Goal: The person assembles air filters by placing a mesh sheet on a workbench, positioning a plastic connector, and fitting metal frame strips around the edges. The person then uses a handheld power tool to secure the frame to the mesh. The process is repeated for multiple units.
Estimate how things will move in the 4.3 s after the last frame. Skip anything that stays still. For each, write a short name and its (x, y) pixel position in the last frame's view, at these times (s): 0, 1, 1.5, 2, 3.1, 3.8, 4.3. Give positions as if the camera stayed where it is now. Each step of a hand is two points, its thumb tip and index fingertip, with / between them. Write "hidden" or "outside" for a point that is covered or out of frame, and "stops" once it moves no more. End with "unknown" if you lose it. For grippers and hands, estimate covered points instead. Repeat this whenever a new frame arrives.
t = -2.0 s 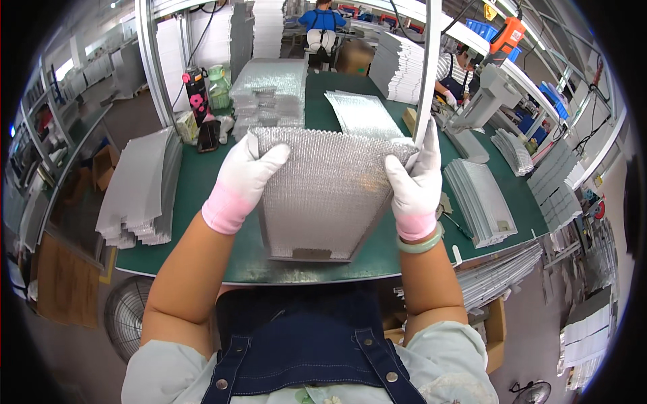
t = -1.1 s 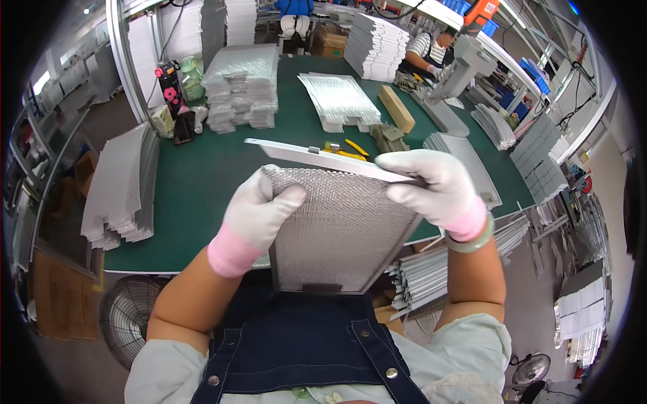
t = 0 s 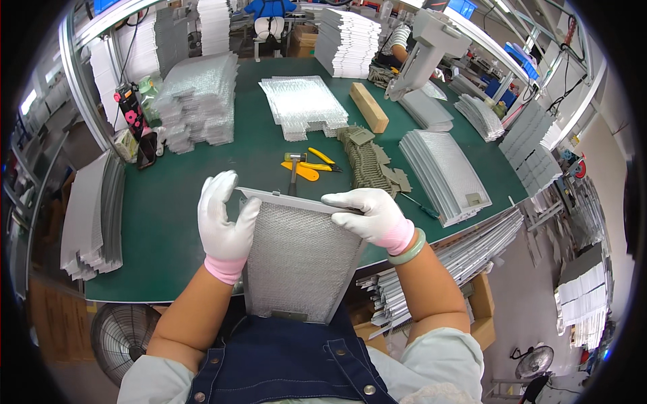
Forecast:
metal-framed mesh filter panel: (298, 255) (286, 262) (284, 264) (304, 216) (205, 184) (208, 181) (218, 172)
small mallet with black handle: (293, 176) (293, 176) (293, 176) hidden (336, 179) (320, 192) (328, 243)
orange power screwdriver with gray feeder: (435, 40) (435, 40) (435, 40) (435, 40) (435, 40) (435, 40) (441, 19)
left hand: (253, 199)/(232, 176) (256, 212)/(254, 188) (266, 218)/(249, 187) (258, 189)/(255, 121) (285, 247)/(263, 229) (289, 253)/(265, 231) (299, 242)/(276, 224)
right hand: (337, 222)/(325, 200) (343, 221)/(330, 200) (299, 220)/(297, 193) (361, 181)/(361, 154) (336, 204)/(335, 195) (343, 213)/(335, 191) (424, 19)/(426, 13)

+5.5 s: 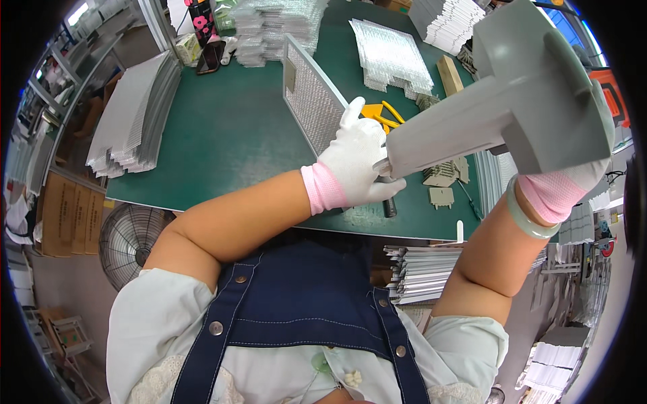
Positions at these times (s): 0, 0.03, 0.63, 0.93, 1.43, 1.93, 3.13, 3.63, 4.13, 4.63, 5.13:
metal-framed mesh filter panel: (316, 101) (316, 101) (317, 101) (328, 134) (347, 192) (266, 189) (350, 257) (363, 254) (377, 251) (376, 253) (380, 235)
orange power screwdriver with gray feeder: (541, 101) (540, 101) (460, 52) (466, 42) (524, 74) (528, 136) (486, 165) (484, 146) (445, 148) (436, 146) (526, 135)
left hand: (399, 187)/(391, 168) (400, 187)/(392, 168) (397, 184)/(400, 150) (384, 182)/(380, 162) (384, 186)/(380, 164) (301, 150)/(290, 138) (308, 264)/(311, 255) (328, 254)/(322, 241) (331, 248)/(331, 240) (328, 249)/(329, 242) (349, 221)/(346, 208)
right hand: (546, 81)/(563, 61) (544, 81)/(562, 60) (487, 41)/(472, 30) (456, 27)/(450, 23) (486, 48)/(491, 46) (501, 104)/(507, 100) (475, 137)/(494, 135) (469, 133)/(489, 131) (468, 124)/(485, 122) (466, 122)/(480, 114) (603, 116)/(590, 92)

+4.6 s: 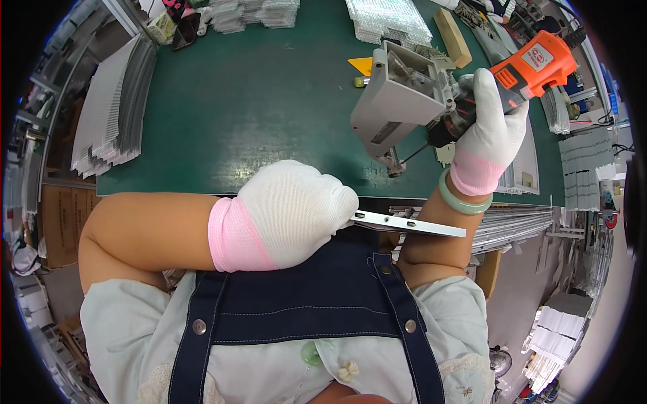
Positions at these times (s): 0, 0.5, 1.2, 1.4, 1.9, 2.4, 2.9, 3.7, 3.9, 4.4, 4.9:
metal-framed mesh filter panel: (384, 221) (387, 199) (386, 205) (384, 207) (375, 205) (345, 167) (476, 90) (521, 141) stops
orange power screwdriver with gray feeder: (455, 96) (551, 76) (512, 58) (453, 44) (421, 30) outside outside (577, 39) stops
notched metal mesh sheet: (99, 103) (99, 103) (99, 103) (99, 103) (99, 103) (99, 103) (99, 103) (99, 103) (99, 103) (101, 104) (270, 114)
left hand: (330, 222)/(330, 214) (351, 188)/(347, 172) (368, 185)/(366, 162) (377, 186)/(374, 167) (375, 167)/(408, 157) (271, 148)/(302, 129) (362, 207)/(409, 151) (104, 151)/(91, 135) (70, 163)/(62, 157) (80, 150)/(79, 140) (245, 183)/(244, 172)

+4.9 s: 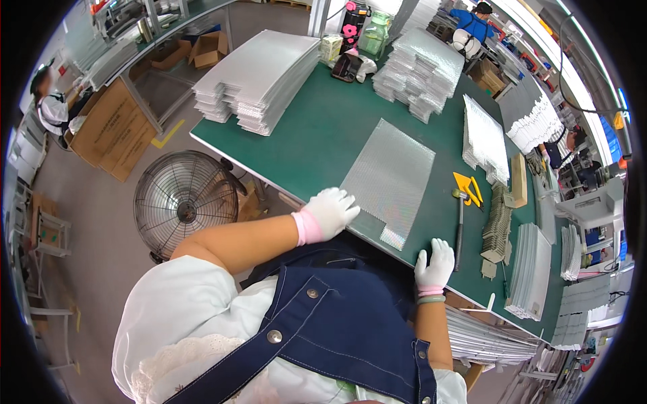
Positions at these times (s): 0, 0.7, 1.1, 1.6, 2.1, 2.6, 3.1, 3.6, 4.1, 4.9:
notched metal mesh sheet: (427, 59) (432, 54) (441, 51) (455, 23) (452, 162) (394, 184) (403, 173) (394, 180) (395, 178) (397, 166)
left hand: (345, 221)/(351, 212) (420, 47)/(396, 39) (429, 38)/(421, 26) (432, 6)/(429, 3) (381, 177)/(379, 142) (361, 192)/(351, 167) (358, 191)/(351, 169) (358, 191)/(349, 170) (356, 193)/(369, 172) (363, 196)/(369, 178)
right hand: (423, 253)/(435, 240) (386, 250)/(398, 229) (386, 249)/(398, 230) (392, 246)/(406, 227) (438, 214)/(460, 204) (399, 217)/(427, 212) (404, 216)/(433, 208) (403, 214)/(426, 211) (396, 218)/(414, 198) (483, 150)/(501, 149)

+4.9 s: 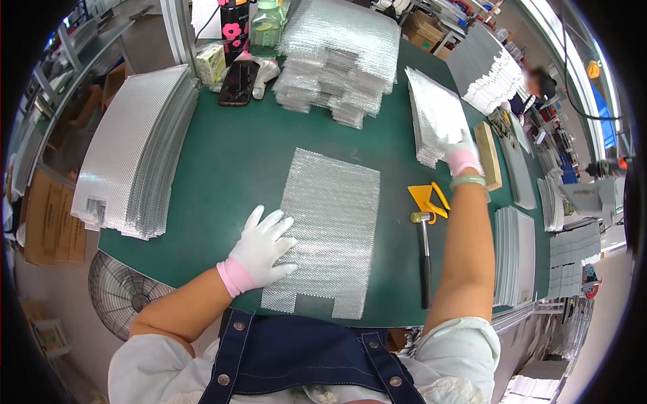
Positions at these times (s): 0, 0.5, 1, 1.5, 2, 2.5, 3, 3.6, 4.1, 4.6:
notched metal mesh sheet: (438, 114) (446, 102) (484, 88) (419, 173) (333, 239) (323, 239) (322, 241) (322, 250) (335, 277) (313, 280)
gray-green plastic connector: hidden hidden hidden hidden hidden hidden hidden hidden (473, 262) (438, 309)
left hand: (293, 269)/(293, 242) (280, 275)/(286, 243) (290, 268)/(289, 245) (331, 301)/(348, 270) (297, 265)/(270, 231) (285, 257)/(265, 236) (283, 257)/(261, 238) (298, 299)/(286, 280) (294, 318)/(292, 304) (287, 298)/(299, 307)
right hand: (437, 139)/(459, 130) (465, 136)/(462, 128) (468, 163)/(497, 137) (437, 342)/(478, 320) (354, 294)/(386, 270) (346, 289)/(374, 267) (343, 293)/(377, 268) (336, 300)/(349, 299) (468, 263)/(482, 263) (443, 314)/(441, 300)

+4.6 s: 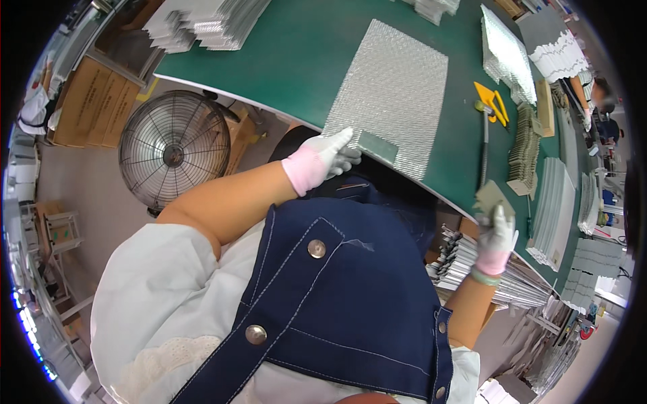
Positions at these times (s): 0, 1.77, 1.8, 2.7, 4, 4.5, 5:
gray-green plastic connector: (492, 201) (365, 161) (366, 161) (377, 152) (431, 183) stops
long metal frame strip: hidden hidden hidden hidden hidden (463, 285) (485, 271)
left hand: (350, 128)/(355, 154) (349, 156)/(349, 164) (349, 156)/(349, 164) (385, 135)/(408, 115) (369, 144)/(397, 111) (382, 156)/(407, 99) (419, 259)/(462, 225)
right hand: (498, 207)/(496, 194) (399, 164)/(378, 162) (399, 164)/(377, 161) (382, 160)/(362, 169) (419, 210)/(406, 206) (446, 273)/(439, 276) (464, 256)/(450, 250)

